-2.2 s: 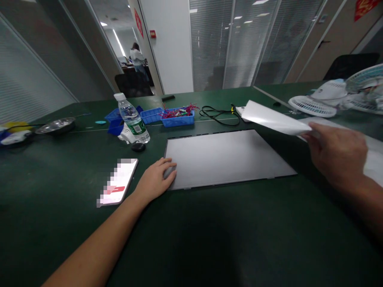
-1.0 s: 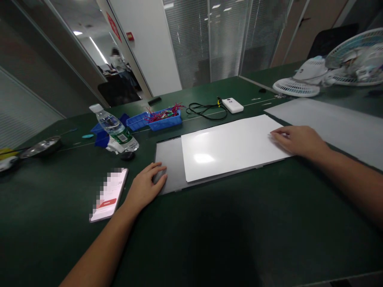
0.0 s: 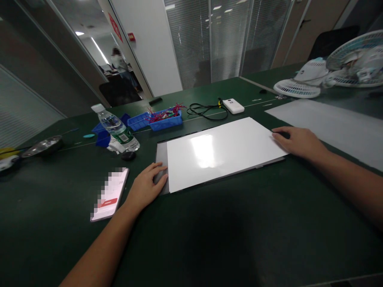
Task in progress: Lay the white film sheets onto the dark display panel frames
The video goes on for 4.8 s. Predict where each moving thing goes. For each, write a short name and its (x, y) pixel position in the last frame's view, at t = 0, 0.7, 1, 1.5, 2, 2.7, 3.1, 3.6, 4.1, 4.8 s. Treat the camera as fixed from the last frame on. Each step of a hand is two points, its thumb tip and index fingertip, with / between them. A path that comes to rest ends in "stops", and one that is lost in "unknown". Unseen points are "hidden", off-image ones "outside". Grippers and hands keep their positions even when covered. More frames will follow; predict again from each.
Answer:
left hand: (167, 175)/(167, 168) (167, 174)/(167, 168) (167, 174)/(167, 167) (167, 175)/(167, 167) (169, 177)/(167, 168) (175, 192)/(170, 169) (175, 191)/(171, 169) (174, 186)/(169, 169) (172, 182)/(169, 167) (169, 178)/(168, 167)
right hand: (272, 134)/(274, 132) (266, 136)/(267, 134) (266, 136)/(265, 134) (263, 140)/(260, 136) (262, 141)/(259, 137) (261, 166)/(247, 149) (260, 166)/(248, 151) (260, 164)/(248, 152) (262, 140)/(258, 137) (264, 145)/(257, 141)

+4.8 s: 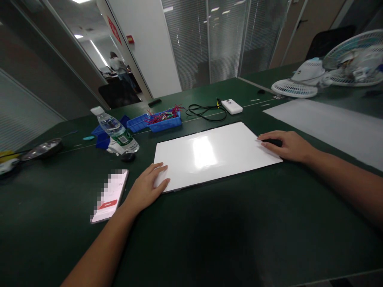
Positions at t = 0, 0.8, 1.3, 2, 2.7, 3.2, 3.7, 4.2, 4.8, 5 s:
translucent white film sheet: (331, 128) (329, 121) (316, 118) (246, 120) (238, 147) (223, 150) (222, 152) (222, 153) (214, 152) (213, 152)
left hand: (169, 179)/(167, 167) (168, 179)/(168, 168) (168, 179)/(168, 168) (168, 179)/(168, 169) (168, 179)/(168, 169) (168, 179)/(168, 169) (168, 178)/(168, 168) (172, 186)/(168, 167) (173, 192)/(169, 168) (173, 191)/(169, 167)
right hand: (262, 144)/(256, 141) (294, 128)/(308, 128) (289, 130)/(296, 125) (277, 132)/(272, 123) (264, 137)/(265, 132) (263, 137)/(266, 138) (266, 133)/(274, 129) (270, 129)/(272, 129) (264, 134)/(262, 131) (261, 136)/(259, 132)

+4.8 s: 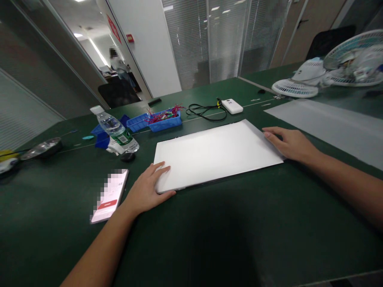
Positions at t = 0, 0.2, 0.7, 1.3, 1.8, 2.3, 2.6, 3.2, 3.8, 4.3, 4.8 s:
translucent white film sheet: (331, 128) (331, 128) (331, 128) (331, 128) (331, 128) (331, 128) (333, 120) (328, 121) (270, 102) (245, 144) (240, 146)
left hand: (174, 192)/(169, 168) (174, 191)/(169, 167) (172, 188)/(169, 167) (170, 185)/(169, 168) stops
right hand: (265, 134)/(263, 131) (262, 136)/(259, 132) (261, 139)/(257, 134) (259, 143)/(253, 140) (258, 147)/(253, 144) (263, 142)/(258, 137) (292, 128)/(315, 121) (303, 128)/(306, 129) (271, 139)/(261, 131) (254, 161)/(243, 159) (253, 163)/(242, 156)

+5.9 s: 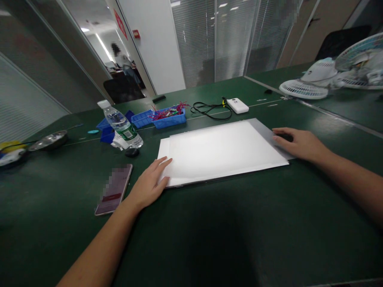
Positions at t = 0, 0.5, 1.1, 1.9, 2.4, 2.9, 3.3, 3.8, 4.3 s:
translucent white film sheet: (226, 149) (222, 150) (218, 152) (217, 153) (218, 149) stops
left hand: (169, 176)/(172, 160) (159, 168)/(171, 163) (172, 174)/(172, 164) (173, 177)/(172, 166) (173, 178)/(172, 166) (172, 178)/(172, 166) (173, 177)/(179, 169) (183, 185)/(191, 177) (187, 181)/(194, 178)
right hand: (273, 137)/(273, 132) (268, 142)/(267, 133) (266, 142)/(261, 135) (266, 141)/(263, 136) (278, 132)/(274, 126) (276, 140)/(274, 123) (274, 143)/(270, 128) (275, 141)/(272, 128) (274, 141)/(274, 131)

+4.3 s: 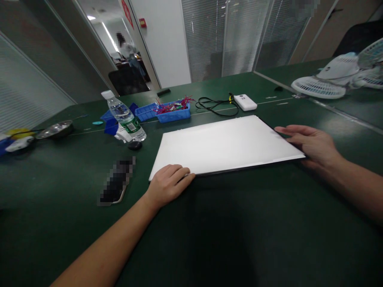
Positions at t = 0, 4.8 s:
left hand: (189, 177)/(197, 175) (172, 166)/(170, 158)

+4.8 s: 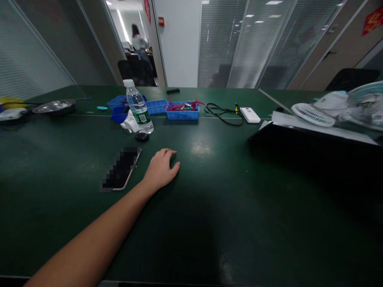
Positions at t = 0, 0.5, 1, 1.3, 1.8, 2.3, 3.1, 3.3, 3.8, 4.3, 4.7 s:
frosted translucent film sheet: hidden (334, 134) (334, 134) (334, 134) (334, 134) (343, 139) (346, 143) (344, 141) (340, 159) (338, 159) (285, 158)
left hand: (179, 162)/(177, 154) (168, 148)/(170, 149) (179, 162)/(179, 152) (179, 164)/(179, 152) (180, 164)/(179, 153) (180, 164)/(178, 153) (180, 163)/(178, 153) (180, 164)/(179, 153) (180, 163)/(176, 150) unknown

